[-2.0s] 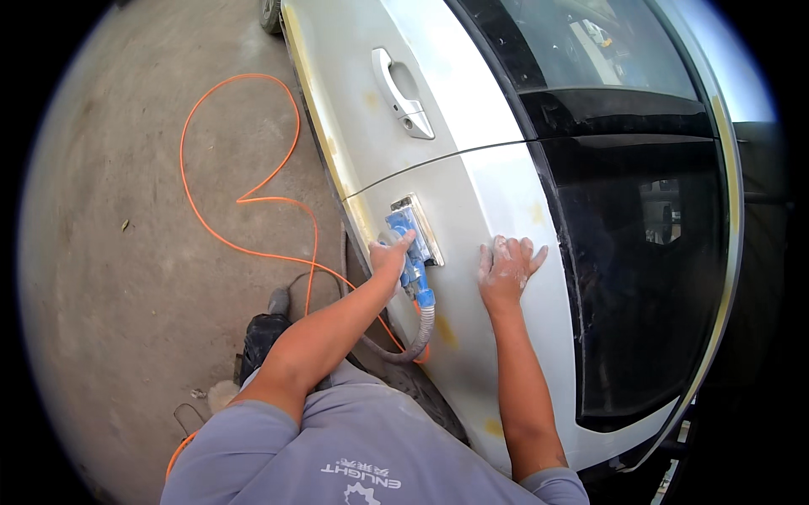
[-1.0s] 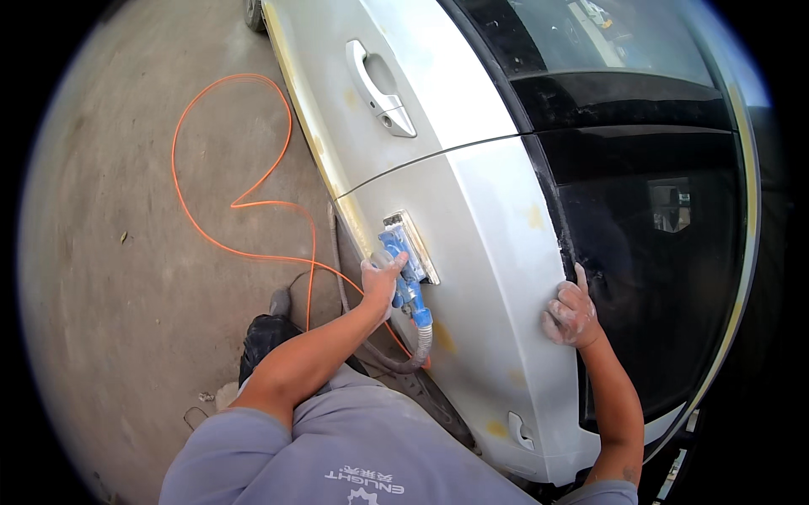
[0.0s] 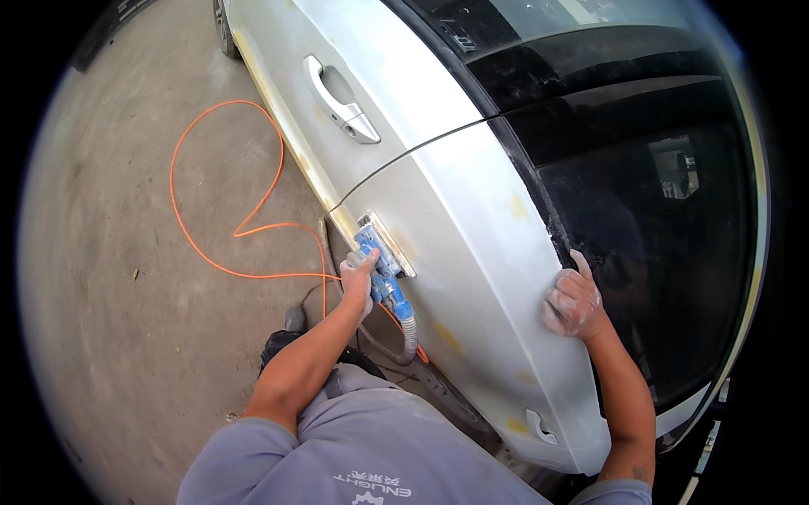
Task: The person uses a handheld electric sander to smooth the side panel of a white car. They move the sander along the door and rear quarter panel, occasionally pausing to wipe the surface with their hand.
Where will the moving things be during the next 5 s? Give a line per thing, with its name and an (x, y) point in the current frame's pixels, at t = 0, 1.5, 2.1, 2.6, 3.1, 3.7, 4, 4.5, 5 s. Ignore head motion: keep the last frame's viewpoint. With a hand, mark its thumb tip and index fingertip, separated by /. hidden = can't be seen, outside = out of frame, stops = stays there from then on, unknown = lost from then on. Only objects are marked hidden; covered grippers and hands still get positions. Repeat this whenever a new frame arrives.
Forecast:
blue handheld sander: (382, 256) (392, 259) (407, 266) (403, 267) (378, 249) (396, 257) (390, 251) (407, 266) (389, 249)
left hand: (383, 253)/(371, 256) (393, 259)/(372, 260) (400, 262)/(384, 264) (395, 263)/(383, 265) (379, 248)/(367, 248) (381, 249)/(369, 252) (375, 241)/(367, 252) (389, 252)/(373, 264) (379, 242)/(366, 249)

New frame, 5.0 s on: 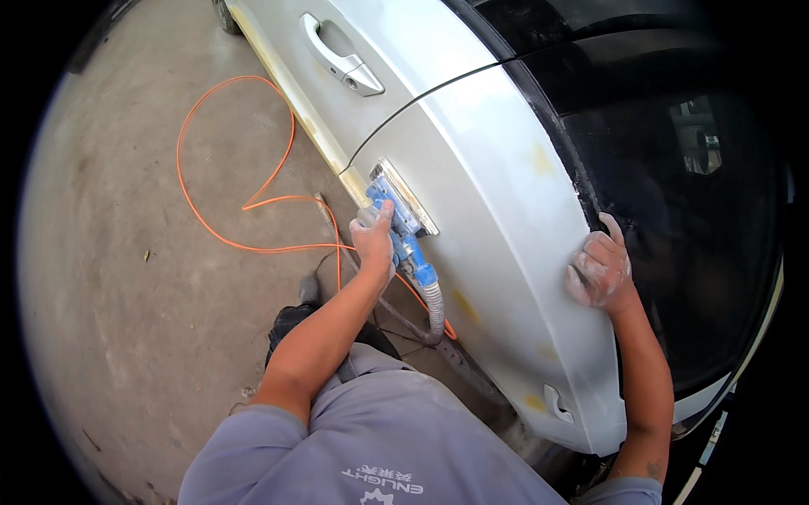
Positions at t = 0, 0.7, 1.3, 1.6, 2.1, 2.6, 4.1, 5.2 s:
blue handheld sander: (401, 211) (419, 232) (396, 216) (406, 223) (398, 218) (414, 229) (423, 241) (392, 216)
left hand: (390, 203)/(377, 211) (412, 227)/(389, 229) (384, 208)/(377, 219) (386, 213)/(382, 225) (373, 212)/(377, 224) (387, 220)/(383, 230) (410, 234)/(397, 241) (370, 207)/(373, 220)

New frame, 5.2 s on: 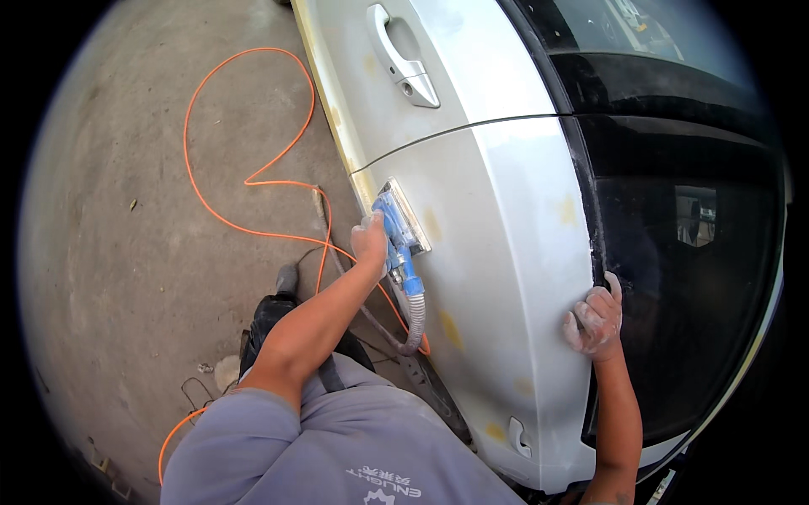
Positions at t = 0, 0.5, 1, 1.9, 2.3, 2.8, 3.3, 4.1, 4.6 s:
blue handheld sander: (398, 227) (422, 247) (433, 250) (424, 250) (404, 210) (415, 234) (421, 236) (427, 249) (414, 248)
left hand: (380, 214)/(378, 227) (407, 231)/(393, 244) (415, 232)/(395, 238) (410, 238)/(395, 244) (391, 198)/(381, 207) (401, 220)/(386, 230) (412, 226)/(393, 233) (413, 237)/(395, 242) (398, 234)/(388, 243)

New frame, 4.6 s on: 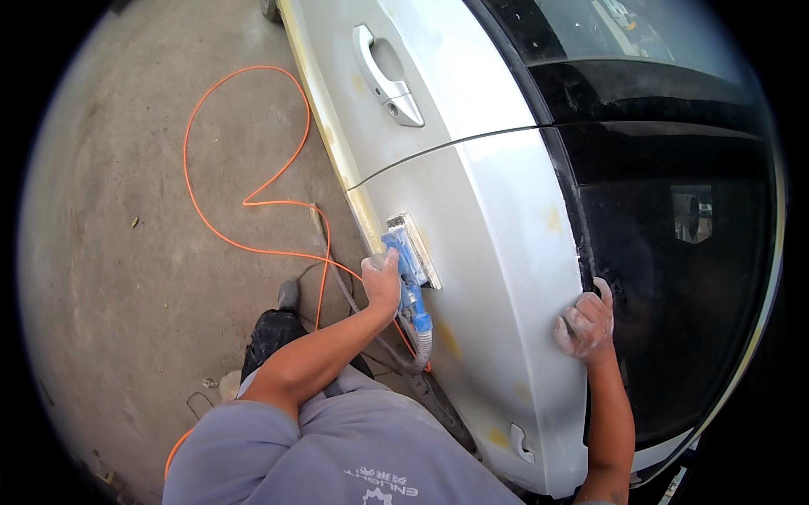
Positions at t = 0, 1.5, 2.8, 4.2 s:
blue handheld sander: (408, 261) (407, 240) (392, 253) (428, 263)
left hand: (392, 248)/(383, 257) (389, 230)/(380, 237) (375, 233)/(372, 237) (418, 261)/(399, 260)

